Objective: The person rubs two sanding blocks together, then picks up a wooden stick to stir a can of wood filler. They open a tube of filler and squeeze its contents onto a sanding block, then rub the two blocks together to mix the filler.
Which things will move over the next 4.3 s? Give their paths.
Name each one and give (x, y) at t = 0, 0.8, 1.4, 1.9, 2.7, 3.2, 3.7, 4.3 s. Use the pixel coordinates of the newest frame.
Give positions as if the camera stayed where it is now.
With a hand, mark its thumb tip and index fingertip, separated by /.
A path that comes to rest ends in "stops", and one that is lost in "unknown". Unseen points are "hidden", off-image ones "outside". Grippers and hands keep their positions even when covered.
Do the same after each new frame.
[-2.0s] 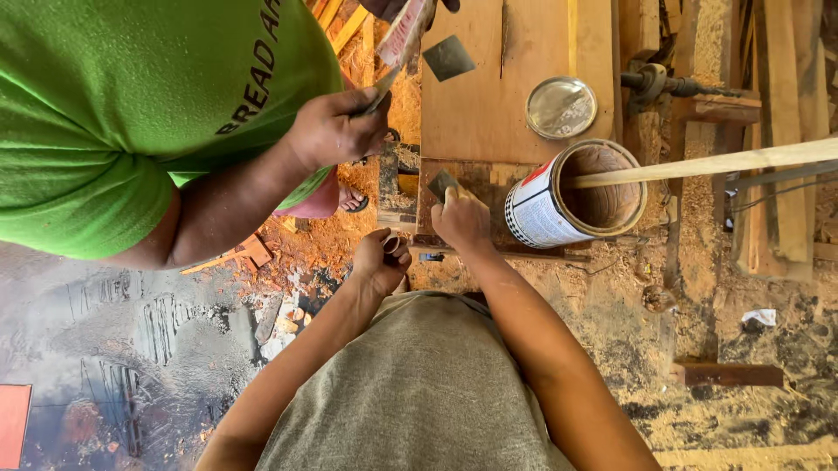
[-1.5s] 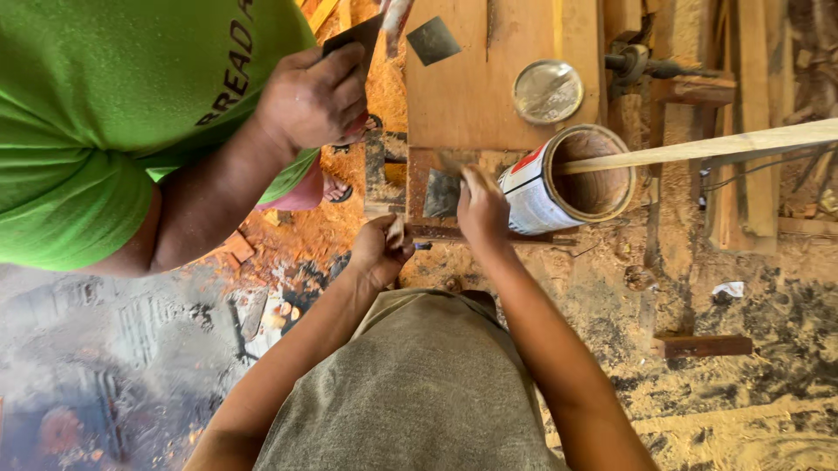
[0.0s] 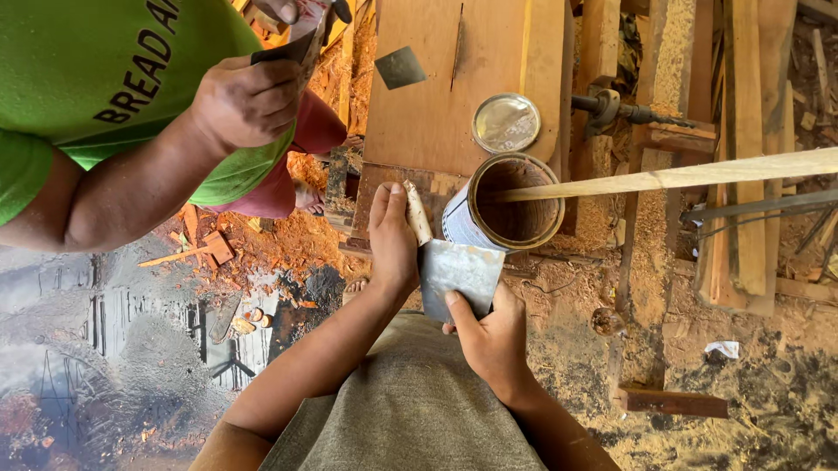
small white filler tube: (418, 213) (431, 202) (443, 206) (441, 205) (449, 206) (457, 227) (453, 216) (467, 229)
square metal scraper blade: (461, 280) (470, 281) (491, 296) (492, 305) (496, 312) (503, 310) (500, 316) (517, 305)
left hand: (398, 187)/(409, 195) (408, 173)/(427, 183) (416, 170)/(433, 180) (412, 167)/(432, 174) (423, 169)/(437, 175) (439, 185)/(450, 191) (432, 181)/(447, 185) (440, 201)/(448, 192)
right hand: (451, 296)/(453, 290) (458, 285)/(465, 279) (478, 296)/(472, 287) (474, 304)/(472, 293) (483, 311)/(475, 298) (485, 310)/(484, 294) (478, 319)/(482, 304) (510, 305)/(491, 289)

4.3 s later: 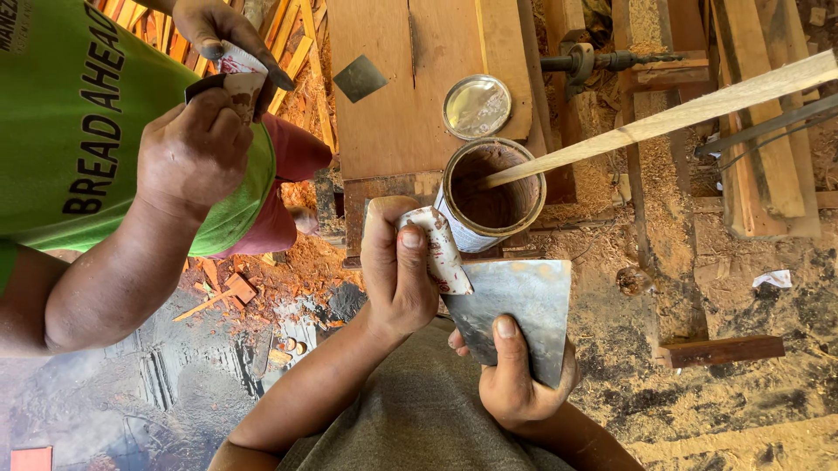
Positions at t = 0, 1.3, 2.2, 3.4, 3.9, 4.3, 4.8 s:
small white filler tube: (444, 250) (450, 247) (459, 255) (461, 264) (469, 274) (457, 278) (456, 275)
square metal scraper blade: (511, 317) (517, 321) (534, 315) (542, 305) (554, 292) (549, 284) (550, 270)
left hand: (409, 229)/(420, 217) (422, 224)/(432, 217) (432, 226)/(439, 217) (446, 233)/(453, 228) (454, 242)/(462, 238) (448, 249)/(456, 244) (450, 252)/(457, 249)
right hand: (502, 318)/(482, 304) (502, 316)/(483, 307) (518, 311)/(499, 298) (532, 306)/(530, 286) (542, 301)/(552, 294) (541, 297)/(537, 291) (550, 279)/(547, 273)

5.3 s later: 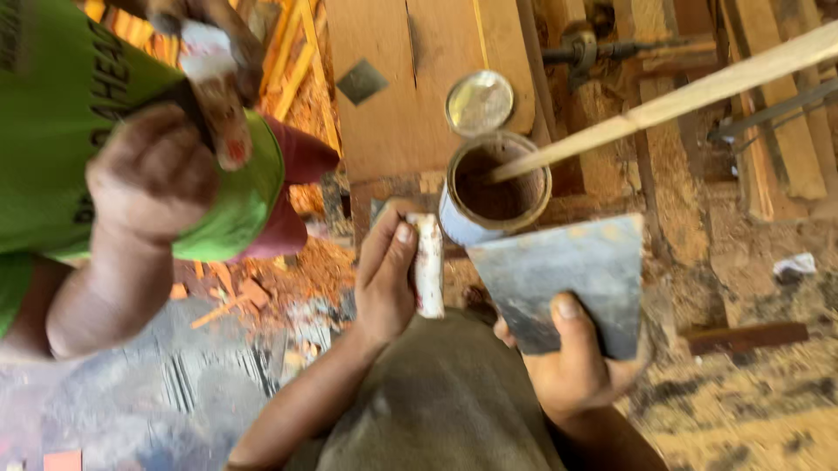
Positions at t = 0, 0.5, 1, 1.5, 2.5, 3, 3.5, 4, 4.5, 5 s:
small white filler tube: (428, 266) (434, 261) (447, 254) (458, 254) (441, 257) (458, 265) (459, 263) (472, 275) (450, 264) (454, 263)
square metal scraper blade: (563, 285) (540, 284) (545, 282) (558, 265) (547, 280) (560, 283) (560, 282) (684, 253) (560, 290) (555, 288)
left hand: (406, 222)/(428, 225) (409, 223)/(428, 221) (428, 217)/(448, 217) (442, 227)/(460, 229) (418, 218)/(444, 226) (436, 241)/(456, 238) (443, 239)/(459, 240) (475, 256)/(491, 273) (432, 226)/(457, 235) (436, 230)/(458, 239)
right hand: (565, 303)/(576, 266) (543, 299)/(541, 277) (544, 297)/(544, 274) (563, 279)/(555, 267) (554, 298)/(553, 279) (560, 297)/(560, 277) (561, 293)/(556, 278) (667, 265)/(706, 250) (565, 307)/(569, 279) (556, 301)/(556, 278)

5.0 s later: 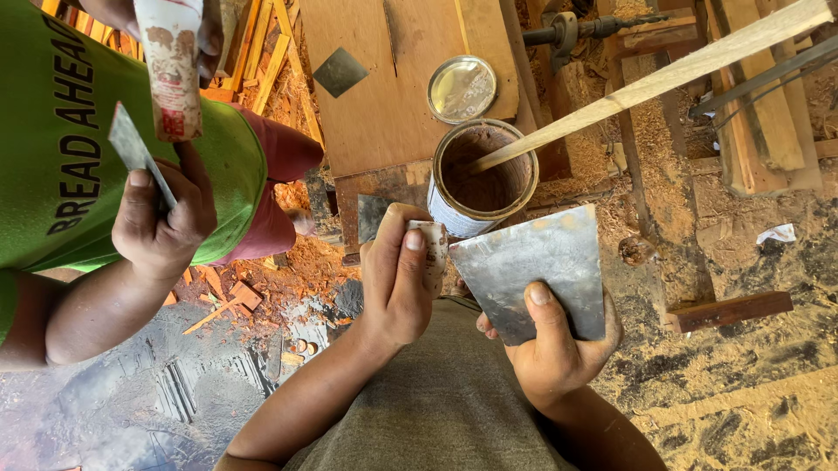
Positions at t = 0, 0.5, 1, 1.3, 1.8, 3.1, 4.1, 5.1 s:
small white filler tube: (433, 256) (445, 260) (448, 260) (455, 267) (362, 260) (420, 257) (436, 278) (433, 272)
square metal scraper blade: (533, 273) (535, 267) (528, 262) (534, 256) (465, 276) (346, 220) stops
left hand: (412, 225)/(436, 232) (433, 239)/(443, 249) (440, 240)/(441, 258) (454, 264)/(458, 277) (344, 226)/(380, 232) (412, 245)/(418, 215) (415, 261)/(429, 232) (416, 246)/(431, 235)
right hand: (536, 286)/(534, 264) (541, 281)/(534, 267) (543, 277)/(536, 271) (591, 249)/(614, 242) (497, 293)/(503, 282) (419, 269)/(422, 240) (451, 265)/(442, 233) (449, 247)/(440, 230)

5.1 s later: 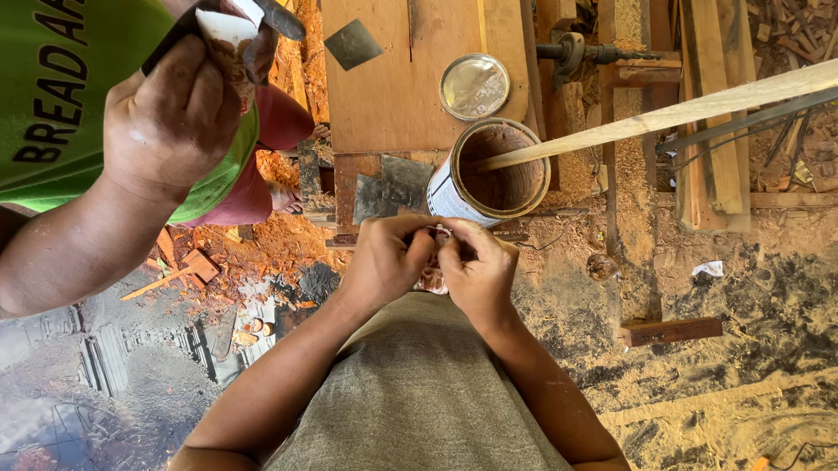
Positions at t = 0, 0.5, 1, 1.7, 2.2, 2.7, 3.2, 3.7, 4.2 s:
small white filler tube: (435, 259) (438, 253) (438, 250) (435, 246) (426, 227) (425, 223) (408, 226) (383, 212) (385, 210)
square metal scraper blade: (406, 179) (406, 179) (406, 179) (406, 179) (406, 179) (406, 179) (406, 179) (479, 189) (486, 210)
left hand: (424, 229)/(438, 221) (422, 219)/(434, 219) (419, 218)/(435, 219) (420, 219)/(429, 217) (418, 212)/(424, 203) (412, 204)/(428, 205) (405, 210)/(412, 208) (377, 196)/(385, 200) (382, 189)/(386, 192)
right hand: (453, 236)/(447, 217) (455, 228)/(450, 213) (455, 225)/(450, 211) (444, 222)/(443, 209) (427, 227)/(431, 212) (441, 214)/(439, 204) (418, 224)/(424, 214) (430, 242)/(434, 196) (420, 248)/(429, 214)

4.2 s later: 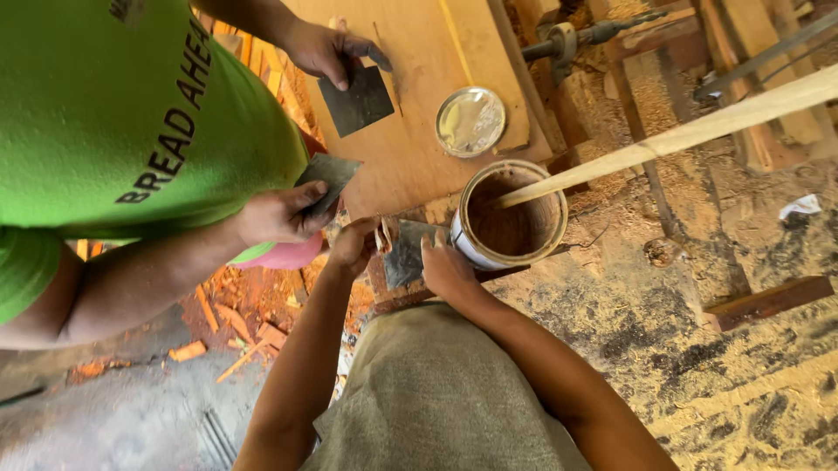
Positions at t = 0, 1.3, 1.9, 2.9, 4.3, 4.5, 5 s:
small white filler tube: (384, 235) (390, 235) (429, 224) (414, 259) (409, 275) (407, 276) (404, 285)
square metal scraper blade: (422, 243) (368, 230) (322, 207) (399, 279) (413, 277) (415, 277) (482, 277)
left hand: (377, 216)/(383, 218) (394, 229)/(399, 220) (437, 220)/(449, 212) (422, 274)/(432, 249) (414, 294)/(416, 274) (412, 297)/(415, 272) (404, 301)/(417, 269)
right hand: (424, 267)/(428, 232) (438, 237)/(457, 208) (474, 239)/(482, 228) (495, 306)/(483, 294) (479, 315)/(471, 306) (479, 316)/(472, 306) (540, 301)/(539, 283)

